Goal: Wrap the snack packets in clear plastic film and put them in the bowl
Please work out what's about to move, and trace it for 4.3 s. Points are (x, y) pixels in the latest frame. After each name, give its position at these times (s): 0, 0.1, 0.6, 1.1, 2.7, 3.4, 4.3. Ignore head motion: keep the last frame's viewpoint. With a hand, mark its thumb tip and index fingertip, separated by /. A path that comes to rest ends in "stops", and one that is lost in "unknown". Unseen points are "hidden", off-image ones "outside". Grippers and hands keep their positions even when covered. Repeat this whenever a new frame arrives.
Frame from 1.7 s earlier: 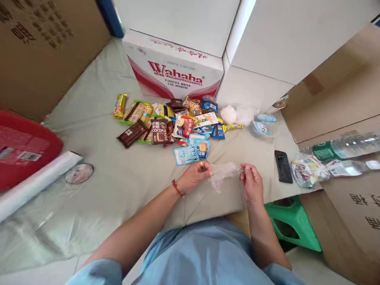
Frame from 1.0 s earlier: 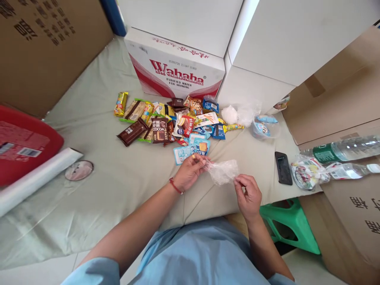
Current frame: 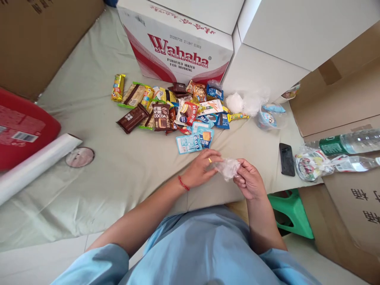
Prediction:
clear plastic film sheet: (228, 169) (226, 167) (229, 158) (234, 161) (214, 172) (217, 179) (212, 191)
red and white snack packet: (186, 113) (186, 113) (186, 113) (186, 113) (186, 113) (186, 113) (212, 171)
left hand: (224, 174)/(223, 161) (221, 166)/(218, 164) (214, 155)/(210, 157) (209, 152)/(205, 148) (169, 154)/(156, 144) (203, 174)/(203, 157) (200, 172)/(202, 157)
right hand: (235, 166)/(235, 166) (239, 163)/(238, 163) (243, 161)/(242, 162) (258, 161)/(256, 162) (240, 153)/(240, 155) (225, 125)/(222, 124) (220, 181)/(213, 174)

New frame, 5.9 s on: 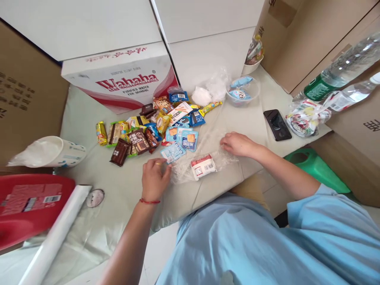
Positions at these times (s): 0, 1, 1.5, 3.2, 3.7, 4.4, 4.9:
clear plastic film sheet: (199, 167) (196, 169) (202, 167) (268, 80) (246, 88) hidden hidden
red and white snack packet: (203, 166) (201, 166) (202, 167) (268, 80) (246, 88) stops
white paper cup: (58, 152) (58, 152) (58, 152) (58, 152) (58, 152) (58, 152) (95, 140)
crumpled wad of plastic film: (37, 154) (37, 154) (37, 154) (37, 154) (37, 154) (37, 154) (83, 139)
left hand: (169, 164)/(167, 162) (164, 177)/(171, 175) (187, 177)/(187, 176) (169, 206)/(167, 193) unknown
right hand: (223, 146)/(220, 146) (209, 176)/(199, 176) (207, 175)/(198, 177) (274, 74)/(267, 76) (250, 75)/(252, 76) (251, 102)/(251, 100) (279, 137)/(276, 135)

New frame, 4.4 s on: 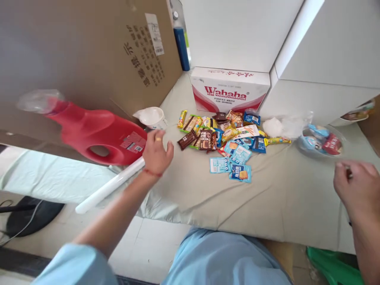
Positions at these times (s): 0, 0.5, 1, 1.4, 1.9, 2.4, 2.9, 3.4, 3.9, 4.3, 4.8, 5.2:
white paper cup: (154, 120) (182, 124) (243, 200) (239, 200) (249, 212) (245, 208) (265, 210) (379, 238) hidden hidden hidden hidden
crumpled wad of plastic film: (148, 116) (181, 122) (243, 202) (235, 203) (293, 176) (278, 122) (284, 123) stops
clear plastic film sheet: hidden hidden hidden hidden hidden hidden hidden hidden hidden hidden (294, 137) (250, 171)
left hand: (172, 142)/(167, 134) (187, 140)/(187, 138) (229, 215)/(241, 208) (224, 206)/(232, 205) (225, 212)/(235, 212) (222, 210)/(232, 211) (242, 213)/(252, 216) (243, 211)/(252, 206) (215, 208)/(219, 203) (241, 179)/(243, 184) (249, 176)/(252, 177) (246, 172)/(242, 168)
right hand: (341, 164)/(338, 160) (371, 229)/(363, 222) (248, 200)/(242, 195) (241, 203)/(238, 198) (293, 184)/(295, 173) (276, 122)/(278, 119) (301, 230)/(299, 205) outside outside (341, 152)/(334, 154) (301, 145)/(300, 144) (263, 182)/(263, 179)

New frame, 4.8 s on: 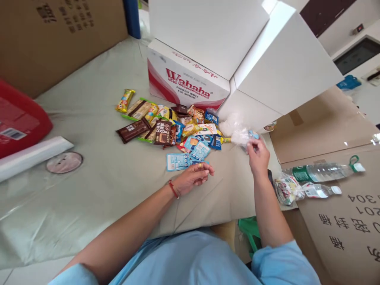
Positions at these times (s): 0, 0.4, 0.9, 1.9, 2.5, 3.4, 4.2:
clear plastic film sheet: (242, 138) (209, 167) (212, 177) (227, 173) (227, 180) (215, 180) (193, 190)
left hand: (210, 170)/(211, 172) (207, 167)/(202, 164) (208, 173)/(204, 169) (203, 165)/(196, 166) (205, 166)/(211, 172) (201, 163)/(196, 168) (178, 180)/(171, 167)
right hand: (246, 144)/(245, 143) (220, 175)/(219, 173) (223, 176)/(221, 176) (250, 182)/(248, 181) (210, 197)/(205, 196) (228, 177)/(228, 180) (210, 190)/(214, 174)

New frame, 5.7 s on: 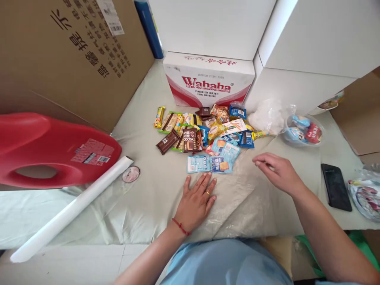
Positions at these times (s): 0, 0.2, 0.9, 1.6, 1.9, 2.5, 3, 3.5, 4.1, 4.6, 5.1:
clear plastic film sheet: (235, 202) (241, 200) (230, 204) (236, 204) (233, 212) (240, 213) (233, 207) (235, 207) (232, 212) (233, 213) (230, 207)
yellow snack packet: (216, 131) (216, 131) (246, 175) (260, 186) (233, 196) (230, 197) stops
small red snack packet: hidden hidden hidden hidden hidden hidden (215, 147) (215, 147) (236, 187) (231, 195) (233, 186)
left hand: (214, 195)/(218, 180) (215, 197)/(218, 181) (215, 196)/(218, 181) (210, 195)/(209, 179) (207, 194)/(206, 180) (204, 207)/(202, 189) (202, 207)/(202, 189) (203, 206)/(202, 187) (205, 206)/(202, 187) (205, 207)/(203, 188) (201, 208)/(202, 190)
right hand: (256, 162)/(249, 163) (225, 138)/(216, 134) (251, 168)/(245, 165) (261, 191)/(255, 178) (241, 203)/(232, 190) (236, 148)/(236, 141) (224, 140)/(220, 139) (219, 143)/(216, 139) (237, 190)/(234, 187) (232, 205)/(229, 192) (232, 194)/(224, 177)

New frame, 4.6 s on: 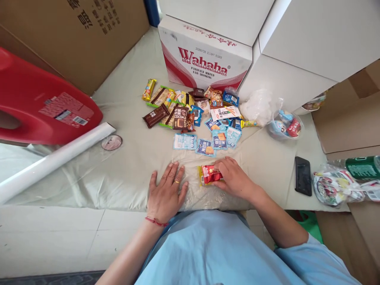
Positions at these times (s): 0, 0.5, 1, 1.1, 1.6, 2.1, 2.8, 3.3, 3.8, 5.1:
clear plastic film sheet: (211, 190) (210, 185) (207, 185) (207, 184) (207, 176) (207, 167) (208, 167) (208, 169) (214, 175) (211, 168)
yellow snack packet: (202, 176) (202, 176) (202, 176) (202, 176) (202, 176) (202, 176) (208, 172) (208, 177) (208, 177) (215, 172)
small red snack packet: (211, 173) (214, 163) (210, 168) (210, 168) (210, 168) (210, 168) (210, 168) (207, 169) (207, 178) (205, 171)
left hand: (185, 183)/(185, 166) (181, 184)/(184, 168) (166, 215)/(181, 200) (167, 214)/(179, 205) (178, 167)/(176, 167) (150, 151)/(154, 144) (200, 182)/(205, 168) (200, 183)/(205, 168) (202, 181)/(204, 169) (205, 176)/(209, 169)
right hand: (211, 183)/(210, 171) (213, 172)/(207, 156) (232, 203)/(226, 189) (233, 210)/(228, 197) (238, 170)/(235, 172) (233, 152)/(228, 151) (207, 156)/(211, 159) (206, 163)/(208, 161) (204, 166)/(206, 170) (207, 146)/(206, 146)

